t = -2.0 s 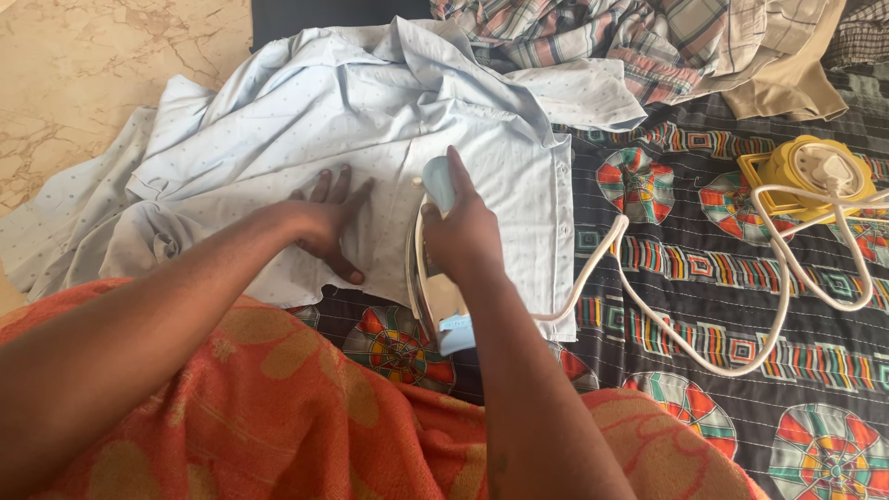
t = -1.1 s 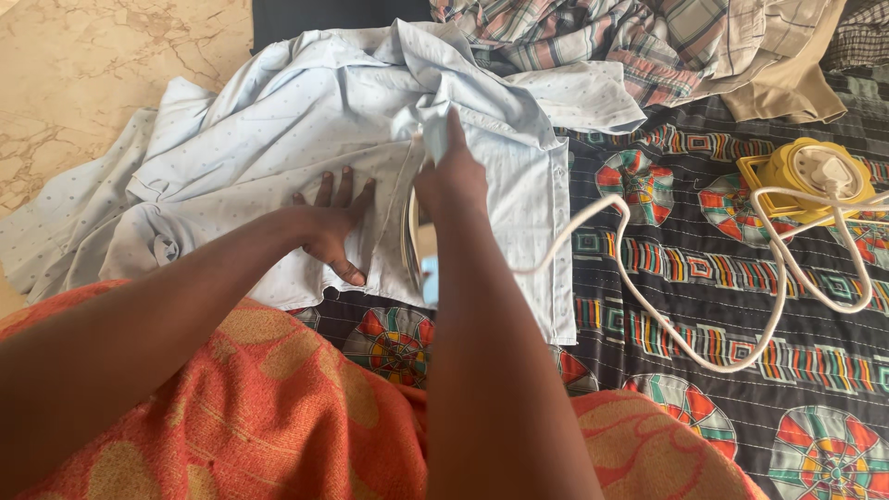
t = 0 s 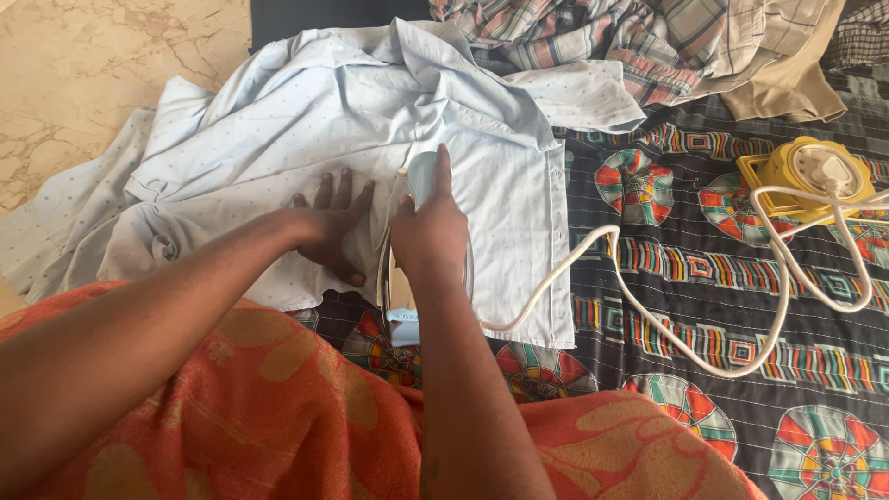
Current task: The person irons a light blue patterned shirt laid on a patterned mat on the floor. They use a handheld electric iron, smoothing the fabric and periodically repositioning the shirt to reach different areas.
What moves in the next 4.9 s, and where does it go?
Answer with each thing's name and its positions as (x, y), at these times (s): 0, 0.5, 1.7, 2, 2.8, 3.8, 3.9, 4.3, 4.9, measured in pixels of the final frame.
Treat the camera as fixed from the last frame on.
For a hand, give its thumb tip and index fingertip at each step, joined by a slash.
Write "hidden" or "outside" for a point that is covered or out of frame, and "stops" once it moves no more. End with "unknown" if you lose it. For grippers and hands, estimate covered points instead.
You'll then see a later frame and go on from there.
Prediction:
white and blue electric iron: (420, 253) (430, 166) (477, 171) (489, 256) (511, 197) (668, 271) (671, 274) (618, 259) (624, 255)
left hand: (355, 290)/(367, 181) (354, 288)/(367, 183) (393, 263)/(374, 186) (391, 269)/(372, 189) (394, 263)/(376, 188) (454, 344)/(473, 287) (451, 330)/(462, 288) (427, 227)/(425, 213) (489, 291)/(495, 281)
right hand: (407, 201)/(451, 143) (423, 127)/(462, 71) (464, 135)/(504, 74) (479, 200)/(516, 146) (503, 148)/(533, 97) (667, 217)/(728, 166) (668, 219)/(735, 169) (609, 194)/(661, 147) (620, 208)/(657, 180)

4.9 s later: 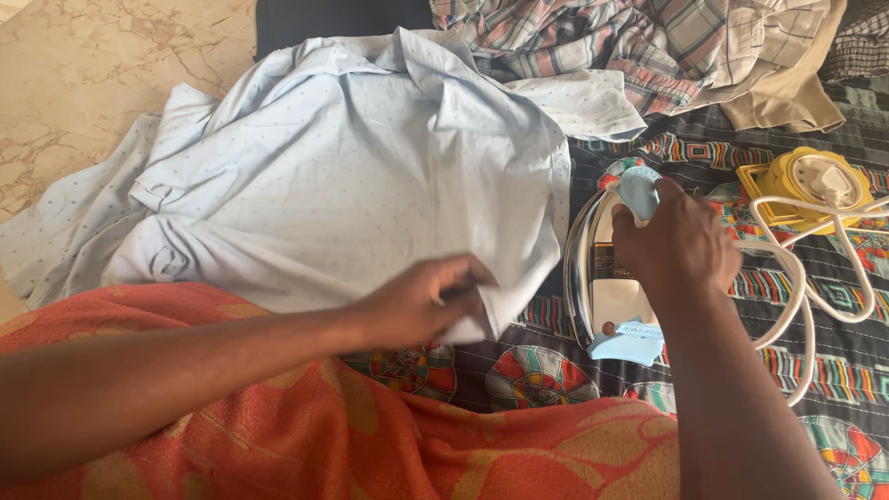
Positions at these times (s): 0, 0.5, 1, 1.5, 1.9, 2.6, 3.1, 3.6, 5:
light blue patterned shirt: (354, 183) (352, 214) (355, 216) (356, 215) (364, 201) (359, 201) (369, 148) (375, 169) (375, 197)
left hand: (489, 302)/(495, 292) (486, 440)/(496, 429) (326, 168)/(329, 146) (309, 158)/(297, 113) (343, 90)/(320, 12) (268, 135)/(265, 104) (341, 62)/(325, 3) (240, 294)/(265, 253) (325, 367)/(329, 357)
right hand: (620, 219)/(658, 192) (458, 266)/(460, 245) (479, 284)/(515, 239) (468, 265)/(479, 233) (515, 197)/(574, 167) (443, 150)/(465, 146) (517, 29)/(555, 12) (471, 293)/(460, 261) (428, 370)/(427, 364)

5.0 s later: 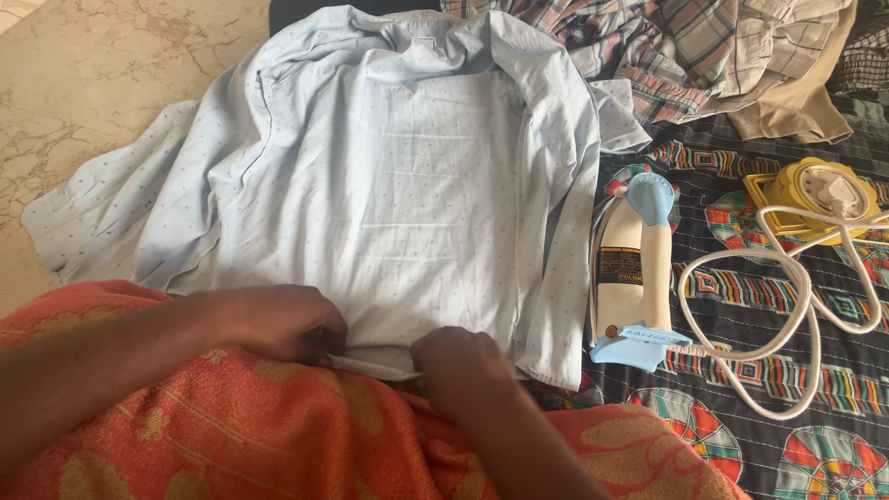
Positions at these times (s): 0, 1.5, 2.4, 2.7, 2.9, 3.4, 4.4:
white and blue electric iron: (632, 271) (480, 260) (433, 261) (440, 183) (441, 188) (441, 241) (460, 253)
left hand: (328, 364)/(331, 355) (321, 294)/(315, 200) (336, 335)/(343, 214) (343, 333)/(345, 211) stops
right hand: (432, 371)/(430, 364) (484, 212)/(504, 169) (423, 210)/(429, 161) (434, 137)/(450, 93) (434, 145)/(450, 97) (430, 187)/(443, 145) (451, 200)/(463, 157)

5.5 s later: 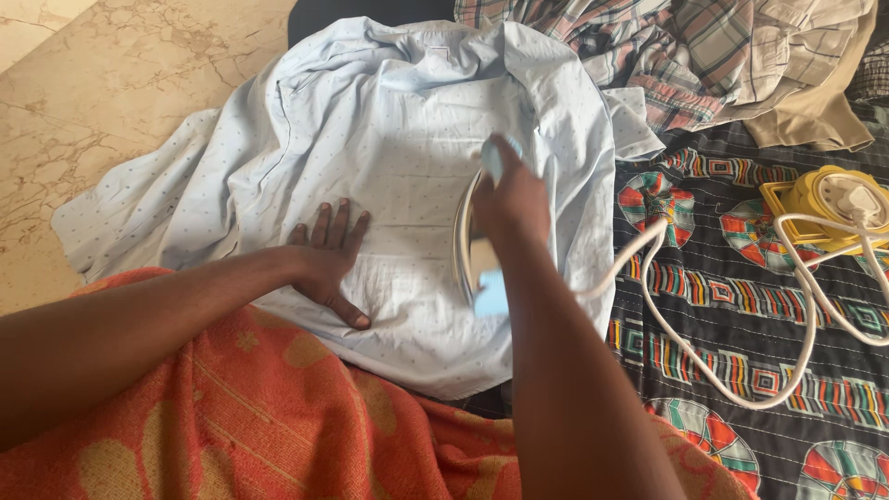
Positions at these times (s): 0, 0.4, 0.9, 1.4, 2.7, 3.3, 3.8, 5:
white and blue electric iron: (495, 229) (496, 188) (452, 275) (435, 174) (376, 243) (362, 204) (357, 253) (390, 256)
left hand: (359, 334)/(363, 215) (360, 333)/(362, 213) (282, 328)/(313, 215) (275, 327)/(306, 216) (278, 329)/(309, 213) stops
right hand: (487, 178)/(499, 135) (491, 143)/(509, 99) (445, 225)/(454, 177) (431, 128)/(454, 86) (348, 188)/(364, 143) (339, 153)/(360, 109) (332, 205)/(344, 158) (363, 197)/(377, 161)

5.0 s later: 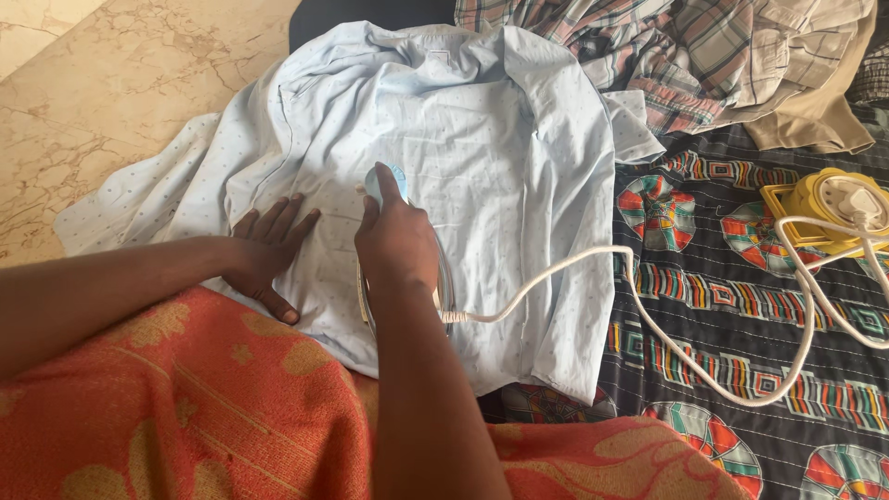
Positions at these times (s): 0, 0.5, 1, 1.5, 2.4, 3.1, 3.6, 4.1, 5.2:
white and blue electric iron: (394, 260) (416, 174) (417, 269) (425, 216) (437, 245) (453, 276) (494, 193) (494, 267) (474, 267)
left hand: (289, 330)/(311, 210) (288, 330)/(313, 213) (287, 326)/(313, 209) (333, 323)/(345, 215) (335, 324)/(348, 213) stops
right hand: (368, 200)/(382, 165) (395, 121)/(409, 90) (396, 211)/(412, 173) (409, 154)/(431, 119) (421, 184)/(443, 146) (440, 216)/(461, 178) (490, 139)/(514, 105) (482, 204)/(506, 164) (465, 204)/(491, 164)

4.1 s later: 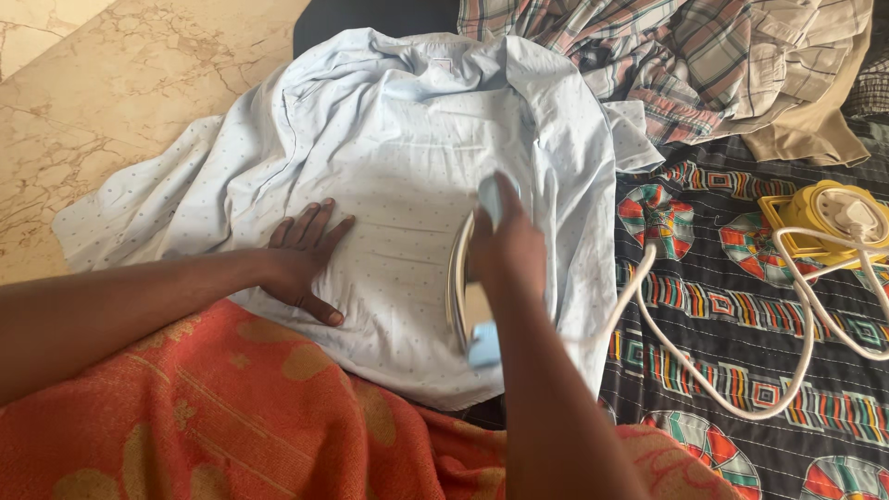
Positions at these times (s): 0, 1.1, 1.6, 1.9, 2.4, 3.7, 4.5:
white and blue electric iron: (490, 272) (470, 272) (470, 188) (461, 190) (429, 258) (403, 201) (369, 193)
left hand: (335, 328)/(346, 217) (336, 330)/(349, 216) (336, 331)/(349, 217) (334, 332)/(349, 217) (338, 333)/(349, 217) (291, 318)/(321, 216) (262, 326)/(293, 221)
right hand: (480, 210)/(503, 171) (463, 209)/(489, 170) (466, 131)/(489, 98) (454, 131)/(482, 98) (412, 193)/(433, 154) (389, 146)/(413, 110) (348, 139)/(369, 102)

